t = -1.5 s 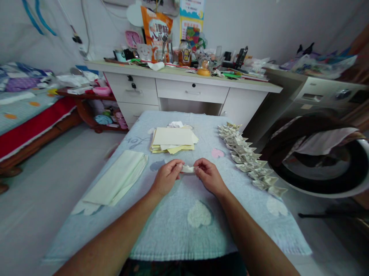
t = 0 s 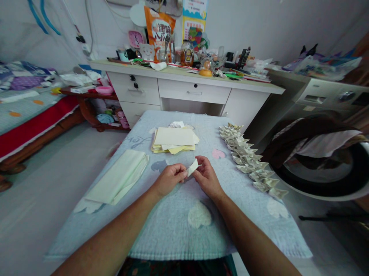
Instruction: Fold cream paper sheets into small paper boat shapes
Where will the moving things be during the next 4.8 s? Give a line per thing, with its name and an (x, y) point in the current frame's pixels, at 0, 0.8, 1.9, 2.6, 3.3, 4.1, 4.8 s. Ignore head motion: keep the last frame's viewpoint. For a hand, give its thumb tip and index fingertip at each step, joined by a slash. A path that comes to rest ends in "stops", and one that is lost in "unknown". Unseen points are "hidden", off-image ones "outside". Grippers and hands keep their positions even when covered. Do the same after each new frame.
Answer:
small cream paper boat: (193, 167) (193, 171) (190, 173) (242, 137) (239, 130) hidden hidden
left hand: (190, 173)/(185, 177) (193, 176)/(190, 179) (183, 176)/(187, 177) (184, 175)/(183, 154) (183, 176)/(185, 157) (180, 174)/(187, 167) (168, 160)/(164, 151)
right hand: (193, 171)/(194, 160) (196, 172)/(191, 163) (200, 173)/(194, 175) (249, 141)/(247, 140) (245, 132)/(240, 131) (213, 137)/(209, 137) (184, 145)/(181, 139)

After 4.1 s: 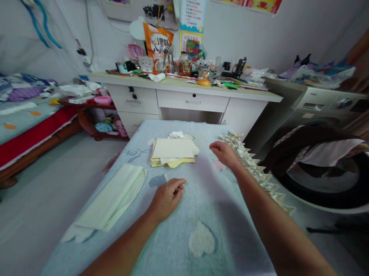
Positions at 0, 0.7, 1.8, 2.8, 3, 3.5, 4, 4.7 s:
cream paper sheet: (174, 148) (174, 148) (173, 149) (173, 148) (174, 148) (173, 148) (167, 162) (187, 179)
left hand: (180, 191)/(187, 183) (167, 175)/(162, 165) (168, 172)/(162, 159) (167, 173)/(162, 160) (167, 173)/(162, 160) (169, 173)/(169, 164) (171, 174)/(168, 163) (177, 184)/(180, 180)
right hand: (213, 149)/(209, 148) (183, 157)/(180, 151) (170, 162)/(170, 163) (173, 160)/(170, 162) (174, 160)/(171, 162) (176, 161)/(172, 160) (174, 171)/(168, 172) (200, 187)/(195, 176)

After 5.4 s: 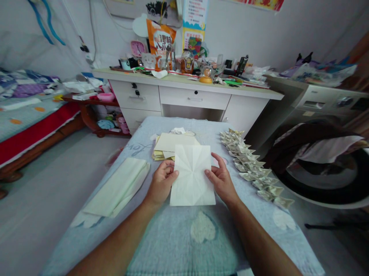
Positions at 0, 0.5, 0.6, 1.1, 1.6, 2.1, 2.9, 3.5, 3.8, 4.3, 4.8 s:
cream paper sheet: (193, 175) (192, 176) (193, 174) (194, 174) (193, 179) (195, 180) (194, 182) (193, 179) (193, 180) (195, 179) (194, 182)
left hand: (180, 172)/(177, 168) (179, 174)/(176, 165) (176, 174)/(178, 168) (185, 189)/(190, 183) (184, 183)/(180, 160) (186, 187)/(197, 184) (189, 188)/(195, 187) (186, 181)/(177, 159) (186, 178)/(185, 177) (189, 181)/(188, 173) (190, 182)/(190, 172)
right hand: (207, 170)/(211, 155) (203, 183)/(197, 177) (204, 182)/(198, 181) (205, 181)/(202, 180) (206, 178)/(208, 162) (205, 179)/(208, 162) (200, 177)/(198, 168) (203, 174)/(206, 177) (204, 178)/(203, 173) (204, 174)/(205, 178) (202, 177)/(205, 180)

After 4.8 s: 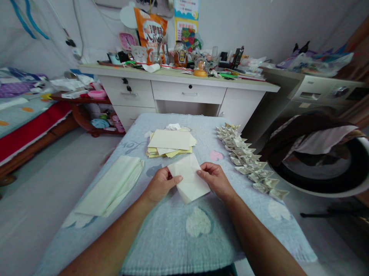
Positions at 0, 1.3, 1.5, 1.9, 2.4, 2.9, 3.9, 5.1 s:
cream paper sheet: (189, 178) (191, 177) (192, 179) (191, 180) (190, 180) (189, 179) (190, 179) (187, 171)
left hand: (184, 177)/(185, 167) (182, 177)/(178, 163) (182, 179)/(182, 175) (182, 182)/(186, 176) (185, 199)/(186, 170) (182, 177)/(184, 177) (183, 177)/(188, 174) (179, 175)/(184, 171)
right hand: (197, 172)/(200, 175) (201, 174)/(202, 180) (202, 175)/(203, 180) (201, 177)/(196, 175) (196, 182)/(194, 179) (192, 185)/(194, 179) (185, 201)/(189, 178) (194, 190)/(185, 185)

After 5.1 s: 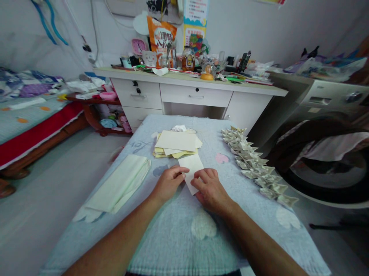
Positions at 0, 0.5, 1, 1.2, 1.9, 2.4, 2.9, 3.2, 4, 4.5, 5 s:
cream paper sheet: (193, 172) (194, 172) (193, 176) (193, 176) (193, 176) (193, 176) (194, 176) (193, 175) (201, 171) (196, 175) (194, 179)
left hand: (185, 176)/(190, 172) (187, 178)/(188, 174) (177, 186)/(187, 180) (183, 190)/(188, 184) (186, 185)/(186, 185) (185, 184)/(186, 184) (185, 184)/(187, 179) (185, 184)/(183, 162) (191, 178)/(189, 168) (188, 174)/(185, 180) (188, 173)/(188, 172)
right hand: (199, 192)/(191, 186) (200, 193)/(193, 189) (201, 194)/(198, 193) (199, 192)/(200, 192) (200, 183)/(203, 187) (201, 182)/(203, 187) (201, 183)/(203, 180) (201, 183)/(203, 167) (200, 178)/(197, 171) (199, 177)/(199, 170) (201, 178)/(200, 171)

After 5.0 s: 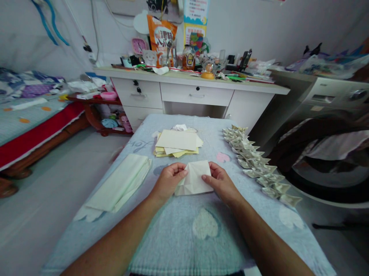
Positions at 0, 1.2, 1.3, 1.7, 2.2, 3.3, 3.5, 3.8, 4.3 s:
cream paper sheet: (195, 178) (190, 188) (189, 188) (189, 188) (196, 187) (192, 189) stops
left hand: (189, 172)/(189, 172) (186, 185)/(184, 183) (183, 185)/(183, 184) (183, 186)/(192, 183) (189, 187)/(195, 183) (188, 187)/(196, 177) stops
right hand: (203, 177)/(201, 171) (193, 186)/(187, 176) (193, 186)/(189, 175) (193, 187)/(191, 173) (206, 175)/(206, 171) (199, 188)/(195, 185) (197, 189)/(194, 185) (196, 189)/(193, 187) (201, 192)/(193, 189)

